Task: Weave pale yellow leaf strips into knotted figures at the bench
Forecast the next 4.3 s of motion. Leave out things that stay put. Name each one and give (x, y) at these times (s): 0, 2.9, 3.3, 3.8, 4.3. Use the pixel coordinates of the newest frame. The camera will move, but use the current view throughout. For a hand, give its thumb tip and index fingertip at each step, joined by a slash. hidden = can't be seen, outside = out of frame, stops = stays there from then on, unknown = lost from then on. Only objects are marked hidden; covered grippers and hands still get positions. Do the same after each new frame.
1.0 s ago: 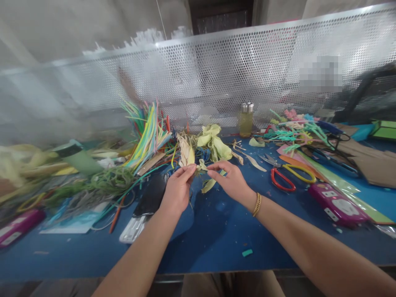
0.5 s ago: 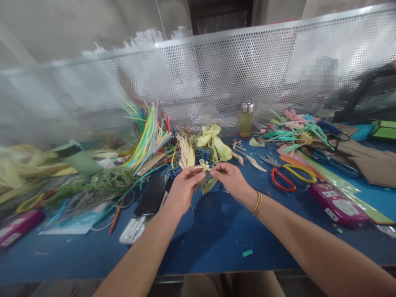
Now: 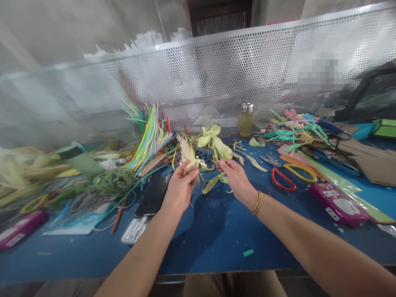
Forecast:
pale yellow-green knotted leaf strip: (212, 182) (214, 180) (215, 177) (211, 173) (206, 174)
right hand: (220, 161)/(216, 165) (223, 176)/(218, 176) (220, 170)/(212, 171) (222, 167)/(227, 143) (214, 176)/(210, 161)

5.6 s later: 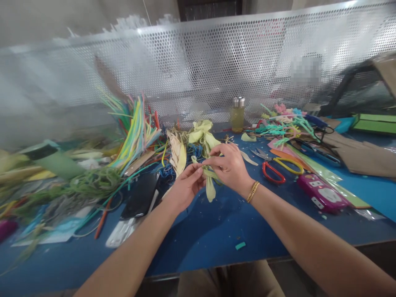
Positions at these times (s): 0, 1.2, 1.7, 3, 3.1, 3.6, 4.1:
pale yellow-green knotted leaf strip: (207, 174) (202, 165) (202, 169) (202, 170) (202, 171) (197, 173) (194, 175)
left hand: (205, 170)/(204, 169) (200, 167)/(196, 160) (197, 165)/(197, 166) (205, 171)/(203, 168) (204, 169)/(201, 172) (197, 166)/(196, 166) (198, 166)/(196, 169)
right hand: (212, 161)/(203, 166) (206, 168)/(205, 168) (207, 168)/(203, 166) (205, 168)/(205, 168) (205, 168)/(205, 168) (203, 172)/(194, 172) (203, 171)/(195, 174)

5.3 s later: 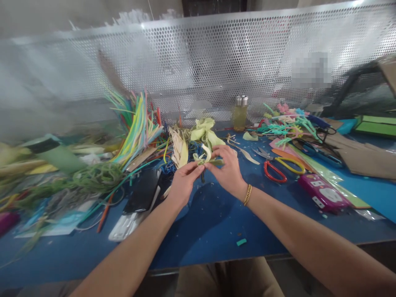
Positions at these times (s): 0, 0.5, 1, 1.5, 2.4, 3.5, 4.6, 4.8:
pale yellow-green knotted leaf strip: (204, 162) (206, 165) (205, 164) (198, 162) (202, 164) (206, 169) (218, 178) (220, 180)
thin beige knotted husk strip: (233, 139) (233, 139) (233, 139) (233, 139) (233, 139) (233, 139) (228, 131) (230, 131)
left hand: (205, 168)/(206, 165) (204, 167)/(202, 172) (204, 165)/(200, 172) unknown
right hand: (206, 163)/(210, 160) (205, 165)/(210, 168) (204, 166)/(210, 169) (203, 170)/(206, 169) (208, 166)/(210, 171) (205, 167)/(207, 170) (224, 131)/(225, 132) (228, 126)/(230, 130)

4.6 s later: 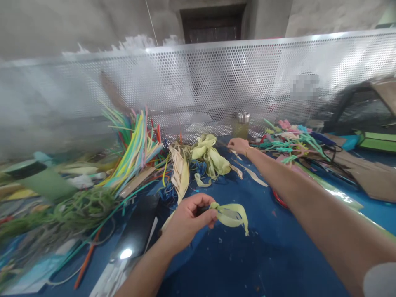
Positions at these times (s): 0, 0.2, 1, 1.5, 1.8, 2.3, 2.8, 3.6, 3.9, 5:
pale yellow-green knotted leaf strip: (228, 214) (231, 216) (236, 225) (247, 256) (245, 251) (218, 202) (214, 203) (213, 205) (217, 201) (222, 192)
thin beige knotted husk strip: (231, 149) (235, 152) (233, 168) (207, 196) hidden hidden hidden hidden hidden hidden
left hand: (219, 212)/(215, 211) (222, 213)/(219, 212) (228, 222)/(224, 220) (243, 257)/(237, 245) (239, 249)/(232, 240) (218, 204)/(213, 204) (218, 202)/(212, 197) (218, 203)/(211, 200) (218, 203)/(213, 197) (211, 201)/(210, 208)
right hand: (226, 149)/(228, 150) (232, 147)/(234, 149) (229, 165)/(232, 163) (198, 196)/(202, 189) (125, 177)/(121, 165) (220, 189)/(215, 193) (221, 197)/(220, 198) (224, 204)/(217, 208) (219, 200)/(221, 203) (225, 190)/(228, 188)

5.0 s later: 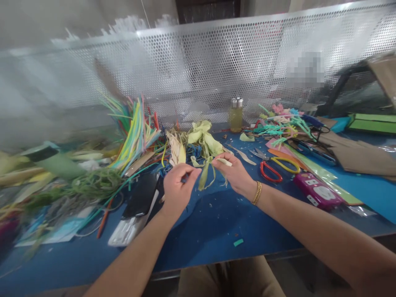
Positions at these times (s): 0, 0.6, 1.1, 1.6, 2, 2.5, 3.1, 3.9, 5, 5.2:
pale yellow-green knotted leaf strip: (209, 164) (205, 170) (196, 171) (195, 173) (196, 172) (201, 170) stops
left hand: (200, 170)/(198, 176) (208, 171)/(204, 168) (194, 163)/(192, 167) (198, 166)/(193, 171) (204, 171)/(200, 174) (206, 172)/(201, 177) (203, 171)/(200, 176) (201, 169)/(198, 172) (208, 172)/(201, 168) (207, 172)/(200, 164)
right hand: (212, 162)/(216, 162) (205, 168)/(212, 169) (208, 176)/(205, 166) (205, 181)/(197, 185) (202, 182)/(199, 184) (203, 178)/(203, 178) (202, 182)/(204, 183) (203, 173)/(204, 175) (209, 171)/(207, 169) (208, 171)/(207, 168)

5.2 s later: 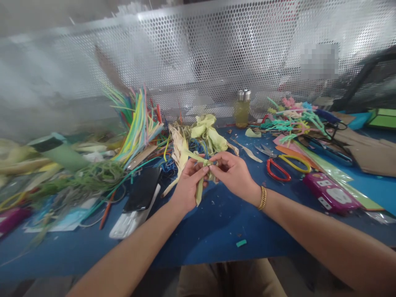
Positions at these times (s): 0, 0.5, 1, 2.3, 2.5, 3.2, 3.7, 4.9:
pale yellow-green knotted leaf strip: (204, 167) (203, 168) (199, 167) (200, 169) (202, 169) (199, 168) (199, 169) (202, 175)
left hand: (211, 169)/(204, 160) (212, 172)/(209, 170) (207, 165)/(202, 168) (210, 170)/(206, 167) (212, 171)/(207, 169) (209, 168)/(204, 167) (209, 170)/(203, 169) (210, 175)/(206, 172)
right hand: (211, 168)/(210, 165) (213, 173)/(215, 172) (209, 171)/(210, 166) (212, 171)/(211, 170) (214, 172)/(216, 173) (211, 170)/(212, 171) stops

